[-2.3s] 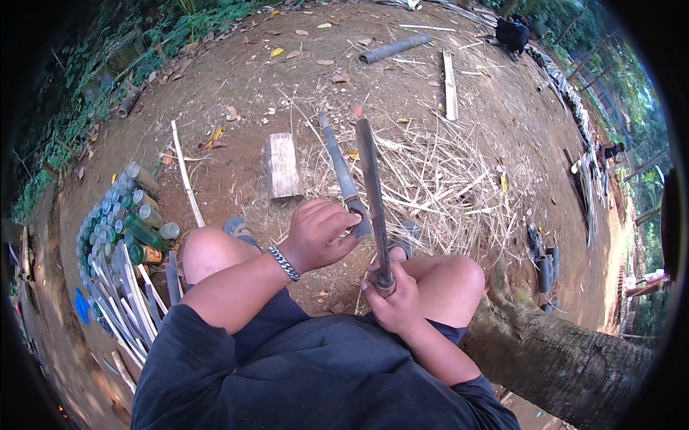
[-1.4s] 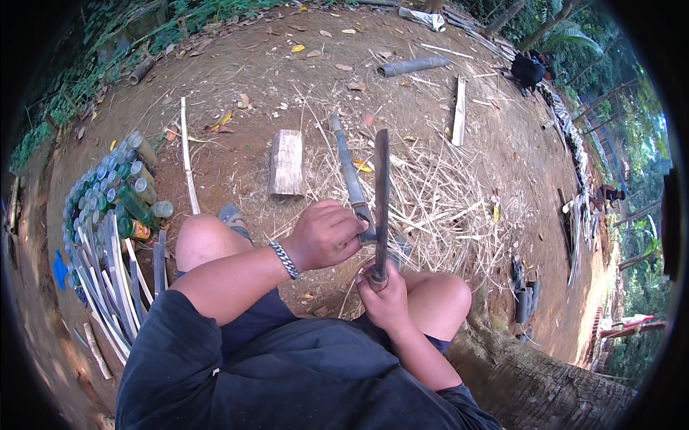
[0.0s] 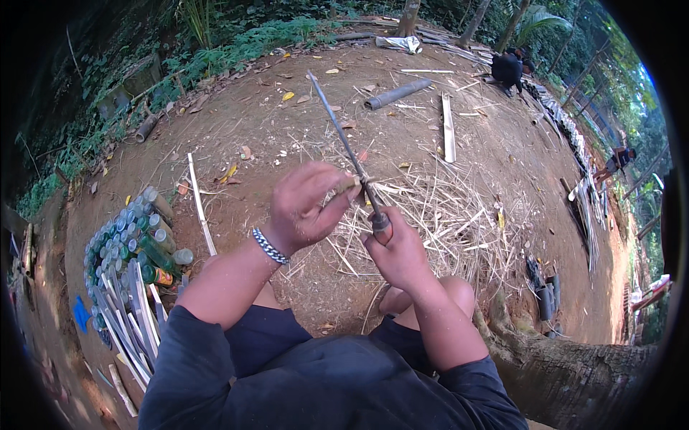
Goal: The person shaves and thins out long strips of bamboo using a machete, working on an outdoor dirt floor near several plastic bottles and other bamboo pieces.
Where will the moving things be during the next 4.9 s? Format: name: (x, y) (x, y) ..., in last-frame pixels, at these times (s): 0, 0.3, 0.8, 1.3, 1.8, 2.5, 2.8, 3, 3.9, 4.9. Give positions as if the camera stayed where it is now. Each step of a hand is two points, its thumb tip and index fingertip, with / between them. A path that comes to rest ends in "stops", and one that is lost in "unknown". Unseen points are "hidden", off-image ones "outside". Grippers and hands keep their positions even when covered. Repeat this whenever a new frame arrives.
machete with orange handle: (351, 156) (414, 107) (422, 109) (417, 111) (408, 136) (415, 103) (394, 113) (398, 116) (399, 134) (401, 118)
long bamboo strip: (347, 185) (395, 131) (406, 130) (410, 138) (404, 143) (395, 130) (400, 135) (405, 135) (409, 145) (415, 121)
left hand: (353, 189)/(348, 179) (418, 76)/(398, 66) (434, 66)/(411, 65) (432, 71)/(407, 70) (426, 66)/(395, 67) (394, 61)/(380, 58) (402, 65)/(375, 69) (408, 61)/(386, 63) (412, 65)/(397, 61) (437, 45)/(420, 42)
right hand: (369, 235)/(379, 216) (401, 178)/(411, 163) (410, 168)/(414, 158) (407, 180)/(409, 164) (412, 187)/(416, 184) (403, 183)/(408, 173) (390, 187)/(398, 175) (401, 179)/(408, 172) (395, 202)/(399, 198) (383, 191)/(388, 182)

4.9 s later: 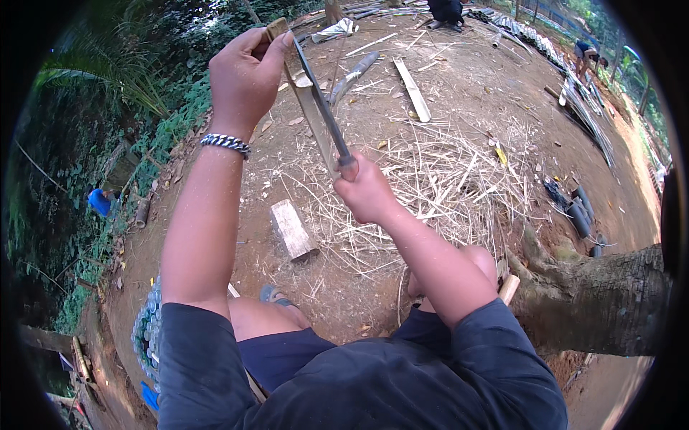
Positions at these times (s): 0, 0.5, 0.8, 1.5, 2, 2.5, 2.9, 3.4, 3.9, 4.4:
machete with orange handle: (326, 113) (326, 122) (343, 171) (347, 203) (373, 236) (363, 225) (316, 224) (318, 210) (311, 196) (262, 133)
long bamboo strip: (314, 118) (308, 103) (310, 103) (297, 107) (265, 128) (243, 200) (241, 220) (225, 216) (228, 215) (245, 223)
left hand: (288, 37)/(277, 43) (290, 16)/(283, 25) (279, 12)/(276, 23) (257, 13)/(257, 21) (184, 63)/(187, 67) (114, 175)/(134, 170) (110, 202)/(133, 203) (119, 202)/(136, 192) (129, 193)/(142, 168) (179, 215)/(185, 170)
right hand: (340, 190)/(345, 178) (343, 180)/(344, 172) (349, 201)/(354, 202) (364, 233)/(366, 233) (374, 259)/(378, 262) (359, 253)/(363, 253) (325, 263)/(330, 256) (322, 250)/(328, 244) (315, 249)/(324, 241) (270, 233)/(284, 208)

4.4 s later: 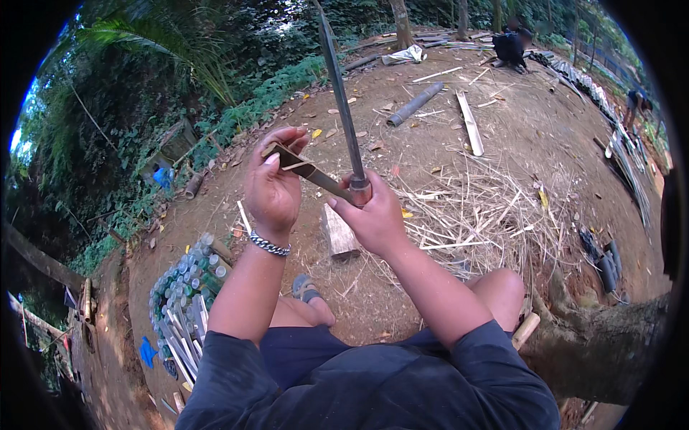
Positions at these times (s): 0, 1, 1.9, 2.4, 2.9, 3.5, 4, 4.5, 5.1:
machete with orange handle: (347, 120) (438, 156) (380, 217) (349, 267) (353, 289) (344, 306) (339, 311) (348, 305) (404, 241)
long bamboo strip: (323, 181) (318, 179) (336, 231) (361, 241) (368, 248) (373, 253) (377, 256) (380, 255) (323, 236)
left hand: (271, 159)/(285, 128) (248, 124)/(250, 124) (296, 266)/(298, 272) (337, 302)/(347, 300) (345, 313)/(354, 306) (352, 322)/(361, 315) (352, 323)/(360, 318) (355, 324)/(356, 319) (243, 258)/(262, 264)
right hand: (336, 201)/(350, 185) (426, 205)/(439, 203) (390, 265)/(398, 260) (383, 297)/(387, 289) (390, 311)/(390, 307) (396, 313)/(396, 309) (389, 319)/(390, 314) (397, 310)/(398, 308) (413, 278)/(418, 278)

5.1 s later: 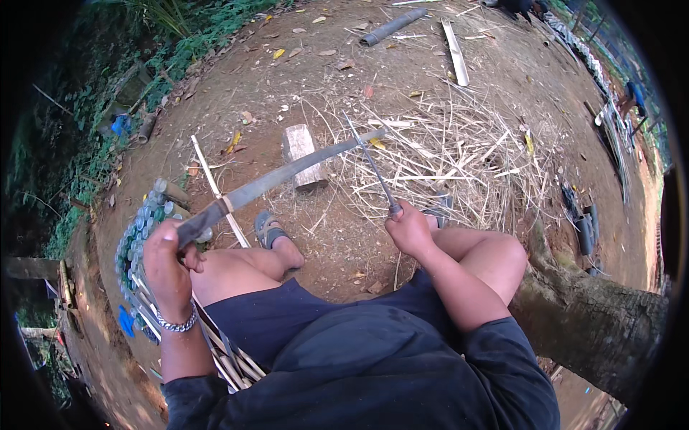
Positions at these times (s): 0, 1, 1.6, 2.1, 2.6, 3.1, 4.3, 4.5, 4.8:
machete with orange handle: (378, 174) (341, 158) (344, 170) (312, 166) (314, 166) (311, 167) (342, 164) (292, 165) (285, 181)
long bamboo strip: (274, 177) (213, 147) (267, 152) (260, 160) (258, 166) (253, 167) (259, 151) (270, 160) (274, 178)
left hand: (174, 225)/(200, 225) (91, 197)/(135, 169) (90, 192)/(120, 195) (95, 193)/(116, 203) (96, 208)/(117, 211) (95, 202)/(117, 212) (88, 190)/(120, 155) (88, 222)/(128, 190) (104, 263)/(145, 226)
right hand: (389, 219)/(395, 218) (353, 204)/(357, 200) (353, 199)/(355, 196) (335, 193)/(338, 187) (333, 198)/(336, 192) (327, 202)/(330, 197) (349, 204)/(354, 202) (319, 215)/(324, 206) (321, 227)/(323, 216)

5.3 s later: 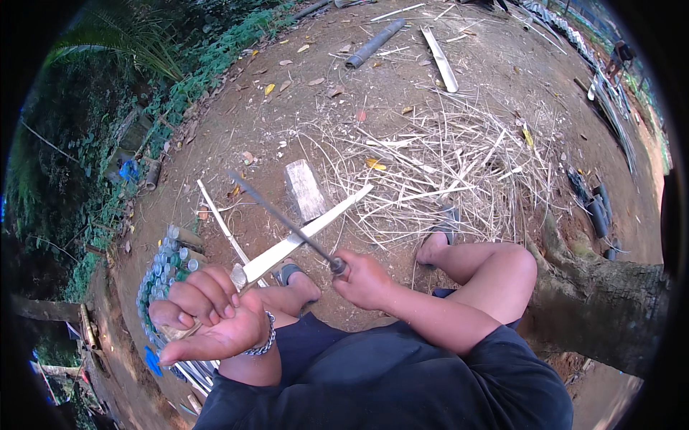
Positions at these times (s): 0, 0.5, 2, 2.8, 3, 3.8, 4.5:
machete with orange handle: (296, 229) (319, 227) (343, 207) (350, 192) (304, 214) (341, 194) (389, 201)
long bamboo strip: (285, 247) (291, 241) (293, 213) (286, 188) (277, 198) (275, 196) (273, 193)
left hand: (159, 366)/(186, 317) (154, 358)/(181, 309) (138, 328)/(164, 297) (96, 234)/(126, 226) (89, 239)/(124, 232) (75, 213)/(109, 214) (84, 206)/(111, 207)
right hand: (343, 273)/(344, 264) (349, 274)/(351, 265) (358, 245)/(360, 241) (362, 221)/(364, 217) (346, 227)/(348, 223) (367, 220)/(365, 218) (397, 225)/(398, 225)

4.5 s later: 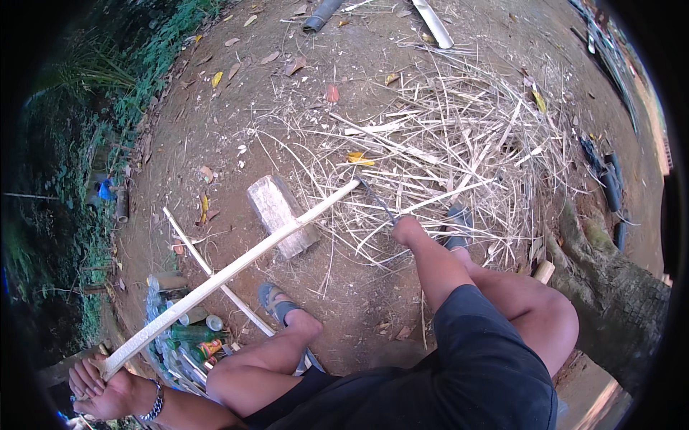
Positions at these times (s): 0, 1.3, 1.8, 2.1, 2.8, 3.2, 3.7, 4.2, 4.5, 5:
machete with orange handle: (382, 205) (289, 310) (275, 302) (327, 259) (343, 236) (351, 220) (347, 214) (336, 212) (380, 201) (260, 261)
long bamboo strip: (231, 270) outside outside (248, 421) (243, 369) (240, 327) (238, 290) (234, 282) (237, 279) (232, 306)
left hand: (72, 403)/(89, 397) outside unknown
right hand: (396, 237)/(398, 233) (339, 351)/(338, 338) (341, 338)/(340, 325) (354, 306)/(356, 294) (358, 276)/(359, 267) (367, 253)/(370, 247) (368, 242)/(368, 238) (370, 234)/(372, 230) (386, 228)/(390, 228) (309, 298)/(311, 287)

